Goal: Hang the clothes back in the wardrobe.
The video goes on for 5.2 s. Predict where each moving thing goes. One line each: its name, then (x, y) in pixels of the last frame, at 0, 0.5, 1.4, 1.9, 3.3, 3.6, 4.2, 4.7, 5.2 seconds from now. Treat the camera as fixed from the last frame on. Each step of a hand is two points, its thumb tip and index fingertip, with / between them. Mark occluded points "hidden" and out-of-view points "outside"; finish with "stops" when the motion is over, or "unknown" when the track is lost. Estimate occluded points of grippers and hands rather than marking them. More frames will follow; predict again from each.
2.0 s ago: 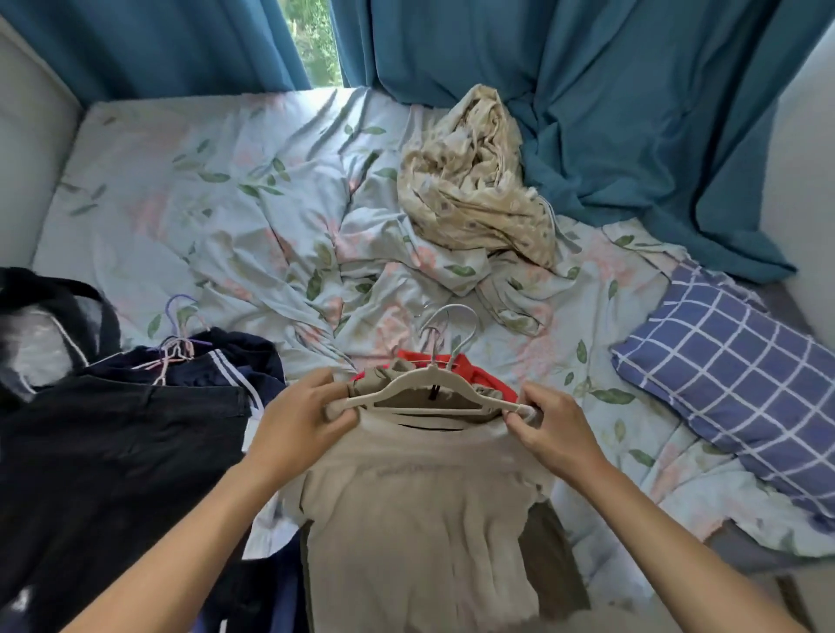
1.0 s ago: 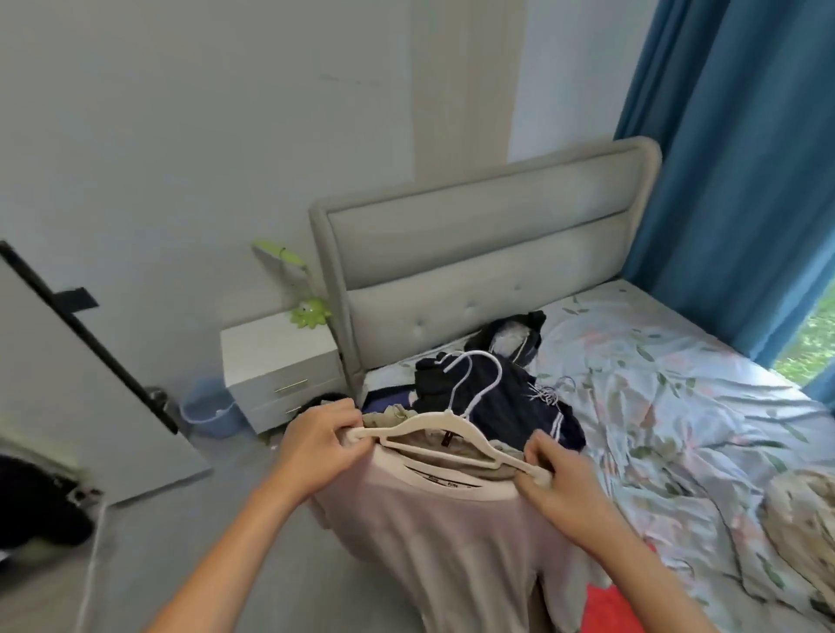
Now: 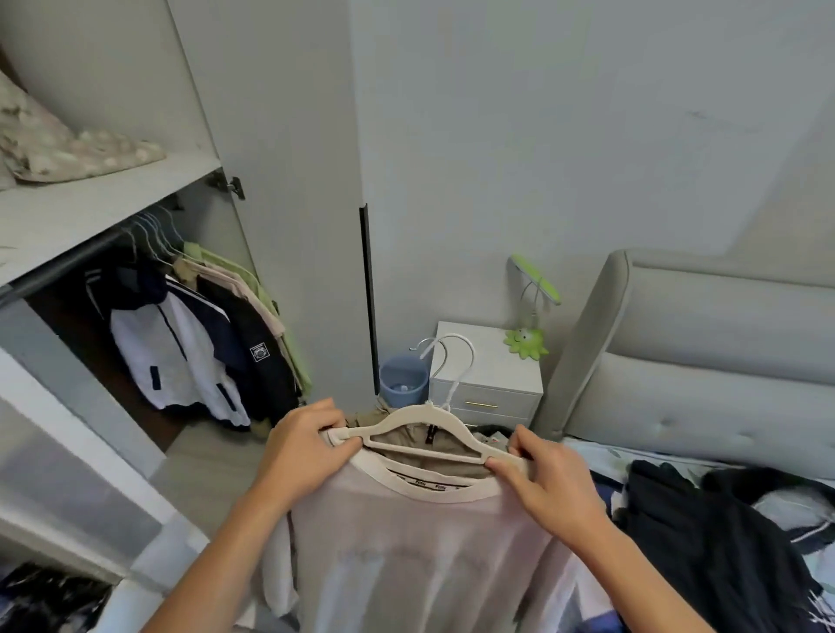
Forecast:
white T-shirt on hanger: (411, 548) (431, 418) (299, 347) (278, 340) (219, 367) (218, 377) (200, 354) (199, 352) (211, 339)
khaki shirt on hanger: (420, 441) (394, 374) (239, 318) (156, 330) (248, 337) (237, 341) (215, 331) (217, 333) (233, 324)
left hand: (353, 439)/(333, 436) (346, 388)/(330, 390) (220, 329)/(209, 311) (237, 299)/(230, 313) (137, 322)/(158, 331) (138, 320)/(156, 322) (98, 303)/(113, 307) (104, 301)/(119, 300) (131, 290)/(147, 292)
right hand: (490, 456)/(526, 467) (455, 348)/(475, 345) (299, 292)/(330, 304) (250, 311)/(272, 315) (214, 292)/(240, 307) (204, 302)/(228, 301) (149, 292)/(174, 293) (147, 295)/(168, 295) (167, 282)/(185, 283)

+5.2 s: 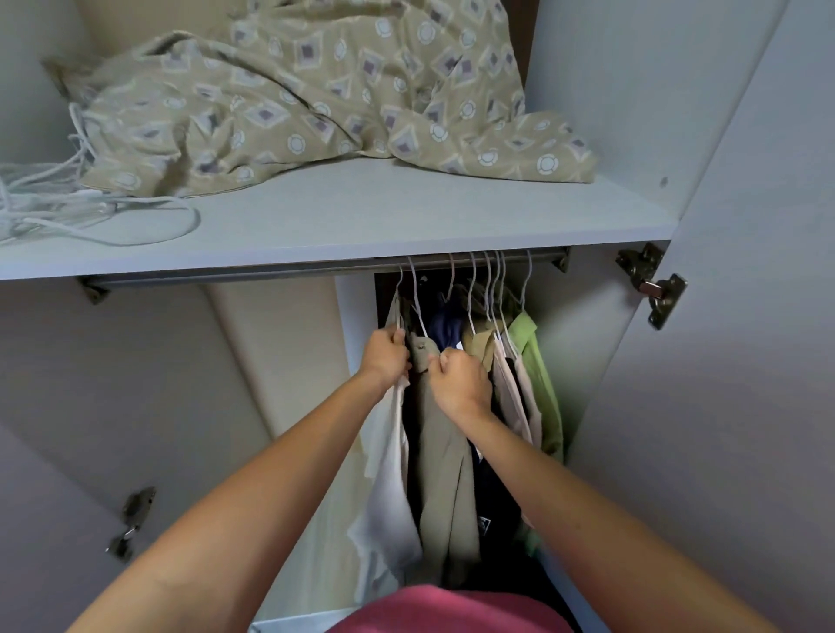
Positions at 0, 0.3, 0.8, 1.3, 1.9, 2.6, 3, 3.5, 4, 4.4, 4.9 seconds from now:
white T-shirt on hanger: (386, 483) (407, 471) (346, 421) (346, 421) hidden hidden hidden hidden hidden hidden hidden
khaki shirt on hanger: (446, 483) (434, 467) (434, 467) (434, 467) hidden hidden hidden hidden hidden hidden hidden
left hand: (395, 334)/(407, 349) (394, 381)/(399, 355) (170, 496)/(161, 436) unknown
right hand: (434, 355)/(445, 376) (453, 378)/(455, 374) (237, 441)/(247, 406) outside unknown

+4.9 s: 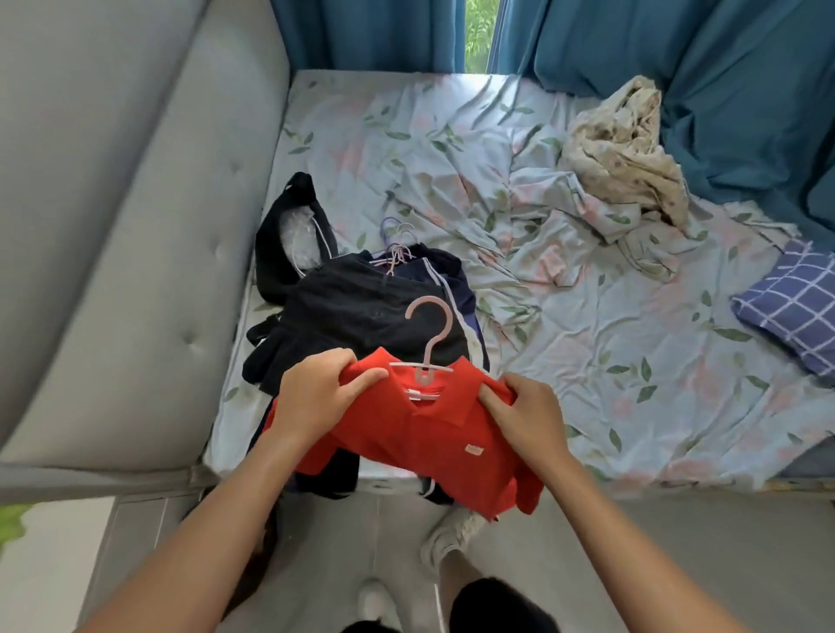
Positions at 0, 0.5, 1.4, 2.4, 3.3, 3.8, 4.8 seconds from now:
red polo shirt on hanger: (424, 431) (415, 376) (403, 373) (447, 370) outside outside outside
black skirt on hanger: (352, 320) (352, 320) (296, 362) (452, 281) outside outside outside
left hand: (383, 368)/(342, 385) (367, 292)/(353, 299) (353, 293)/(350, 290) (412, 293)/(408, 289) outside unknown
right hand: (481, 387)/(511, 412) (436, 297)/(454, 313) (420, 302)/(435, 313) (571, 354)/(616, 382) unknown

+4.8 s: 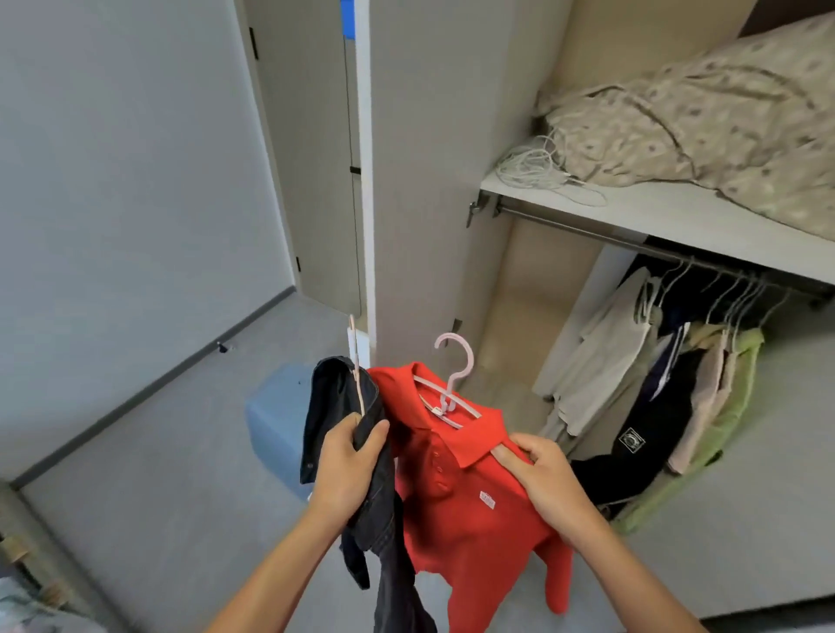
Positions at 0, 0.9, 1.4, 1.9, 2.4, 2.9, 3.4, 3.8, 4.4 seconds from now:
red polo shirt on hanger: (470, 502) (599, 458) (594, 431) (593, 384) (610, 373) (604, 369) (594, 368) (599, 373) (594, 367)
black skirt on hanger: (365, 489) (528, 454) (532, 395) (541, 365) (563, 360) (558, 357) (549, 356) (551, 359) (555, 354)
left hand: (385, 424)/(371, 449) (579, 377)/(580, 384) (583, 306)/(583, 325) (590, 285)/(584, 301) (606, 278)/(600, 291) (601, 288)/(596, 299) (595, 287)/(589, 297) (594, 287)/(587, 297) (587, 308)/(584, 311)
right hand: (490, 447)/(499, 470) (662, 407)/(665, 419) (635, 342)/(639, 367) (630, 308)/(628, 329) (648, 293)/(647, 310) (638, 293)/(635, 306) (635, 303)/(648, 297) (648, 310)/(647, 298) (600, 280)/(609, 277)

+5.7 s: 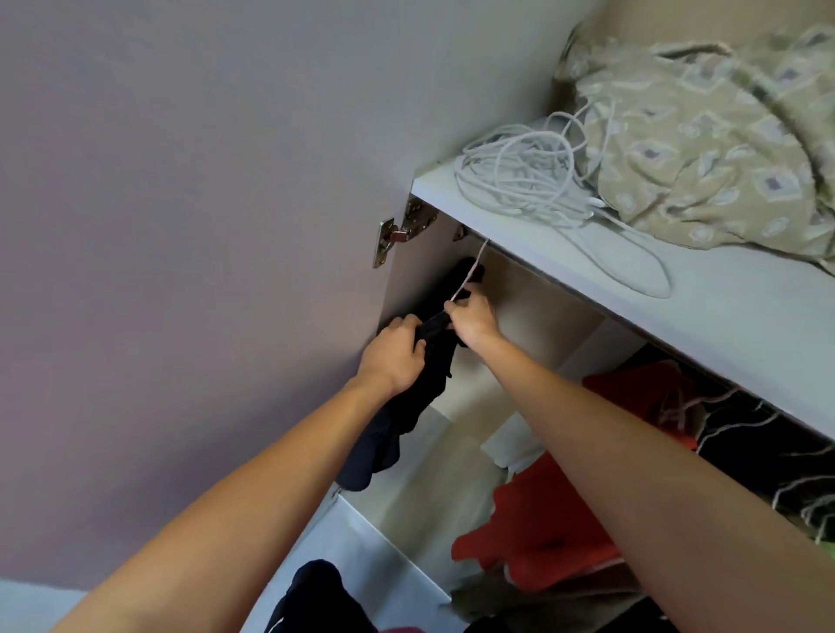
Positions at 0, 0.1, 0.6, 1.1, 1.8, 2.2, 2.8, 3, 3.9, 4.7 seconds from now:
black skirt on hanger: (411, 385) (416, 386) (433, 348) stops
left hand: (420, 341)/(418, 333) (422, 347)/(418, 328) (380, 438)/(366, 398) outside unknown
right hand: (444, 307)/(456, 294) (448, 309)/(466, 296) (429, 422)/(429, 378) outside unknown

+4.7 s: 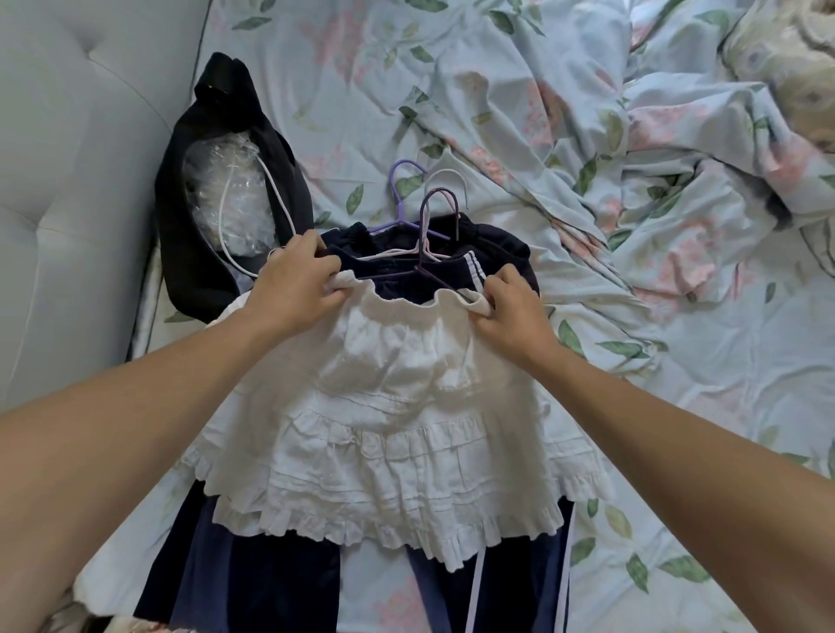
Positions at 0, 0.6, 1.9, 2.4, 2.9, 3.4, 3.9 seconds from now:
white ruffled skirt on hanger: (398, 418) (425, 455) hidden hidden hidden hidden hidden
navy striped track pants on hanger: (417, 277) (478, 307) hidden hidden hidden hidden hidden
left hand: (343, 290)/(323, 289) (373, 326)/(325, 312) unknown
right hand: (475, 307)/(493, 310) (612, 350)/(658, 351) unknown

